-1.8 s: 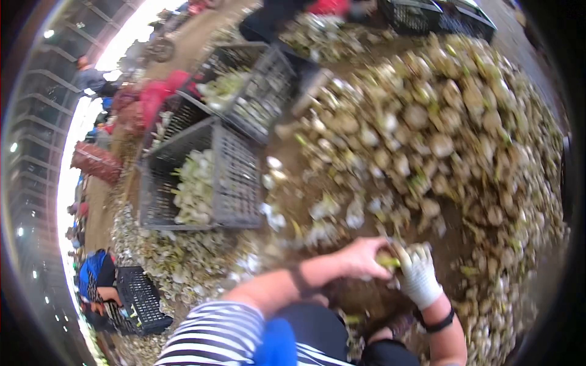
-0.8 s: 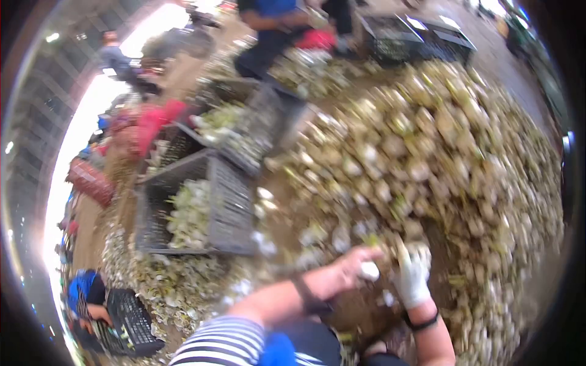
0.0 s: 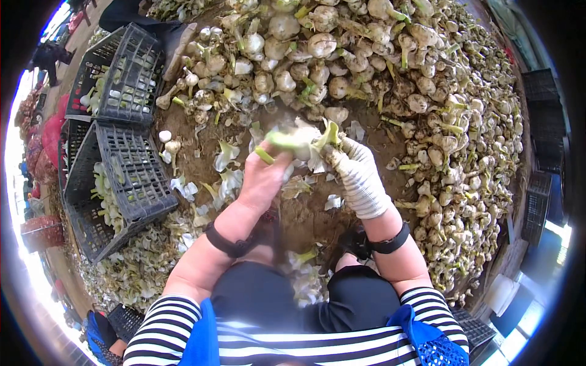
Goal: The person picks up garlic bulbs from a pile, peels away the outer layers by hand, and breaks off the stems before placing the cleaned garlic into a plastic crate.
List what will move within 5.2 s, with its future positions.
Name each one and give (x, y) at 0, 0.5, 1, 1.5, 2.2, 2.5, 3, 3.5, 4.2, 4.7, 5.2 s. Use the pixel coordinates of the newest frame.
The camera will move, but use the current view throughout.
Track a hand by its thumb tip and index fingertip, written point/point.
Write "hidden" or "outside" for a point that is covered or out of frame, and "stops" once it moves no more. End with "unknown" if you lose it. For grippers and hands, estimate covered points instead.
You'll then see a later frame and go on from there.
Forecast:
small garlic bulb with green stem: (273, 165) (272, 178) (271, 181) (265, 196) (270, 187) (267, 191) (260, 180) (253, 183) (249, 196) (248, 188) (246, 182)
white garlic bulb with green stem: (300, 141) (300, 150) (300, 158) (296, 152) (283, 167) (280, 157) (293, 161) (293, 152) (295, 155) (288, 165) (274, 145)
left hand: (292, 150)/(288, 131) (275, 153)/(277, 139) (282, 165)/(285, 152) (281, 170)/(294, 159) (296, 184)/(283, 136) (265, 155)/(292, 138) (277, 159)/(276, 142) (278, 164)/(275, 149) (279, 175)/(280, 168) (280, 201)/(295, 194) (239, 151)/(247, 142)
right hand: (325, 144)/(315, 140) (336, 135)/(342, 119) (325, 139)/(329, 137) (319, 153)/(322, 143) (294, 158)/(294, 147) (309, 144)/(301, 141) (307, 156)/(300, 152) (294, 174)/(303, 122) (329, 147)/(329, 126) (308, 162)/(315, 157) (306, 159)/(316, 116)

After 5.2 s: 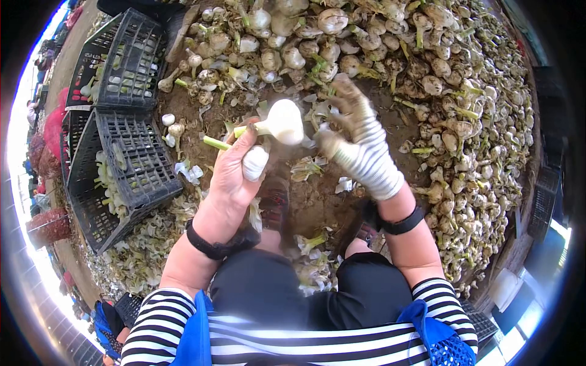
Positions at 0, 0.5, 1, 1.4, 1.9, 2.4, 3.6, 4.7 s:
small garlic bulb with green stem: (254, 163) (269, 163) (281, 167) (283, 165) (214, 175) hidden hidden hidden
white garlic bulb with green stem: (284, 122) (324, 124) (324, 151) (323, 153) (209, 136) hidden hidden hidden
brownish garlic bulb: hidden hidden hidden hidden hidden hidden (301, 148) (288, 149)
left hand: (245, 129)/(254, 119) (292, 146)/(292, 129) (303, 162)/(303, 148) (294, 152)/(293, 147) (208, 141)/(209, 127) (182, 141)/(164, 117) (315, 167)/(302, 128) (282, 135)/(299, 141)
right hand: (320, 137)/(330, 91) (329, 134)/(316, 111) (318, 161)/(313, 153) (325, 166)/(316, 151) (334, 135)/(329, 107) (316, 132)/(323, 108) (341, 124)/(342, 89) (314, 139)/(311, 102)

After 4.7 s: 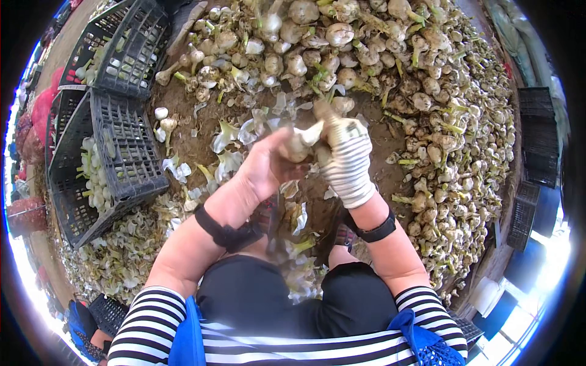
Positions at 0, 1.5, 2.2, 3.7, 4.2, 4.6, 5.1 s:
brownish garlic bulb: (295, 145) (299, 120) (296, 127) (144, 90) hidden hidden hidden
tan garlic bulb with stem: (342, 105) (342, 105) (342, 105) (342, 105) (329, 99) (295, 133) (294, 147)
left hand: (291, 132)/(303, 140) (294, 132)/(300, 109) (290, 143)/(308, 122) (134, 109)/(165, 81) (303, 118)/(287, 93) (305, 158)/(291, 115) (298, 172)/(291, 128)
right hand: (321, 138)/(324, 102) (318, 127)/(324, 114) (309, 139)/(317, 133) (298, 131)/(296, 132) (333, 100)/(333, 96) (328, 115)/(334, 84) (316, 152)/(304, 115)

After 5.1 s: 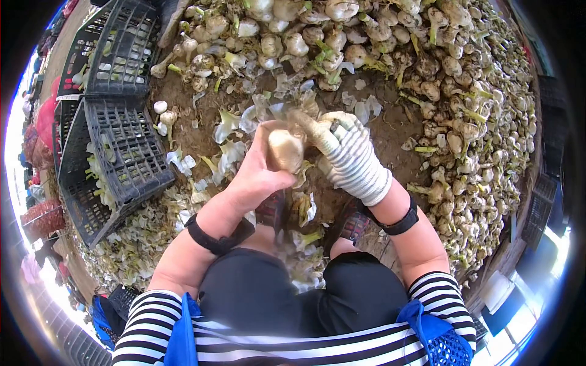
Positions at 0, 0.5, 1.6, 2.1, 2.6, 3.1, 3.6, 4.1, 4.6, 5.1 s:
tan garlic bulb with stem: (286, 149) (281, 143) (289, 144) (275, 137) (270, 127) (272, 100) (256, 97) (268, 103) hidden hidden
garlic bulb with yellow-green stem: hidden hidden hidden hidden hidden hidden hidden hidden (332, 64) (269, 127)
left hand: (293, 176)/(286, 123) (290, 142)/(287, 126) (288, 142)/(284, 126) (232, 127)/(239, 115) (242, 113)/(253, 108) (239, 110)/(252, 103) (229, 108)/(245, 98) (223, 105)/(229, 98) (158, 46)/(165, 42) (276, 130)/(270, 104)
right hand: (315, 151)/(295, 111) (309, 145)/(292, 111) (301, 122)/(293, 115) (307, 154)/(312, 142) (292, 138)/(279, 149) (289, 131)/(290, 99) (341, 80)/(333, 67) (306, 99)/(299, 102) (328, 76)/(337, 60) (326, 111)/(332, 79)

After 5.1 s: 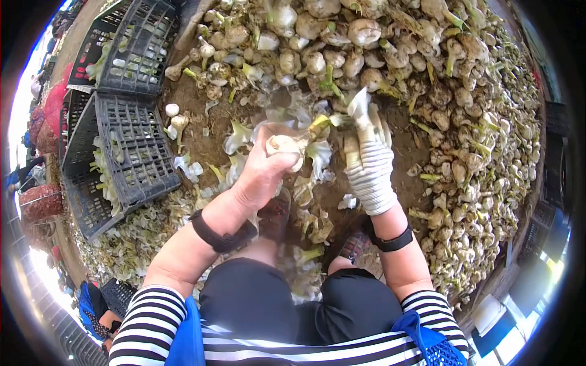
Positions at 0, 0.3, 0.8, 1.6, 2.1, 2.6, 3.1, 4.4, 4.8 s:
garlic bulb with yellow-green stem: (285, 151) (292, 161) (290, 170) (310, 138) (304, 146) (299, 135) (307, 150) (315, 156) (315, 161)
left hand: (292, 156)/(287, 127) (296, 181)/(294, 146) (297, 186)/(295, 149) (300, 141)/(303, 128) (302, 154)/(298, 136) (282, 150)/(278, 123) (287, 167)/(298, 156) (292, 160)/(297, 153) (295, 171)/(299, 157)
right hand: (342, 140)/(351, 109) (321, 146)/(320, 121) (311, 179)/(293, 148) (332, 133)/(329, 125) (317, 140)/(317, 130) (330, 138)/(335, 116) (326, 128)/(337, 122) (312, 177)/(317, 131) (316, 180)/(309, 145)

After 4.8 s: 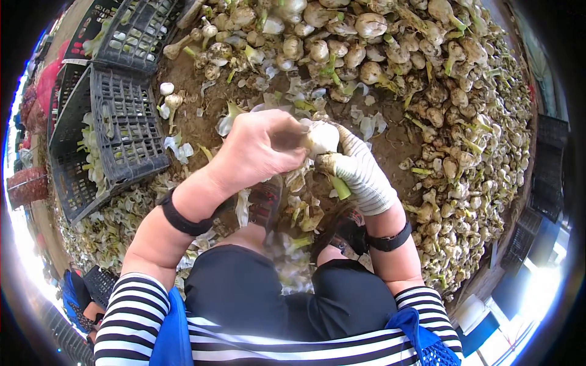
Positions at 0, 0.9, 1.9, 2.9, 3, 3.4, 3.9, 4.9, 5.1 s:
garlic bulb with yellow-green stem: (321, 138) (265, 128) hidden hidden hidden hidden hidden hidden hidden
large tan garlic bulb: (371, 72) (371, 72) (290, 140) (292, 148) (290, 137) (299, 131) (306, 111) (300, 142) (303, 150)
left hand: (300, 147)/(304, 133) (257, 120)/(271, 110) (311, 161)/(302, 113) (311, 169)/(304, 127) (308, 141)/(300, 119) (328, 152)/(298, 105) (313, 120)/(309, 86) (295, 159)/(303, 133) (306, 181)/(321, 164)
right hand: (324, 155)/(314, 123) (288, 162)/(296, 110) (360, 119)/(365, 90) (325, 155)/(318, 120) (327, 149)/(319, 114) (341, 110)/(324, 103) (335, 120)/(325, 113) (342, 129)/(335, 109) (322, 118)/(328, 118)

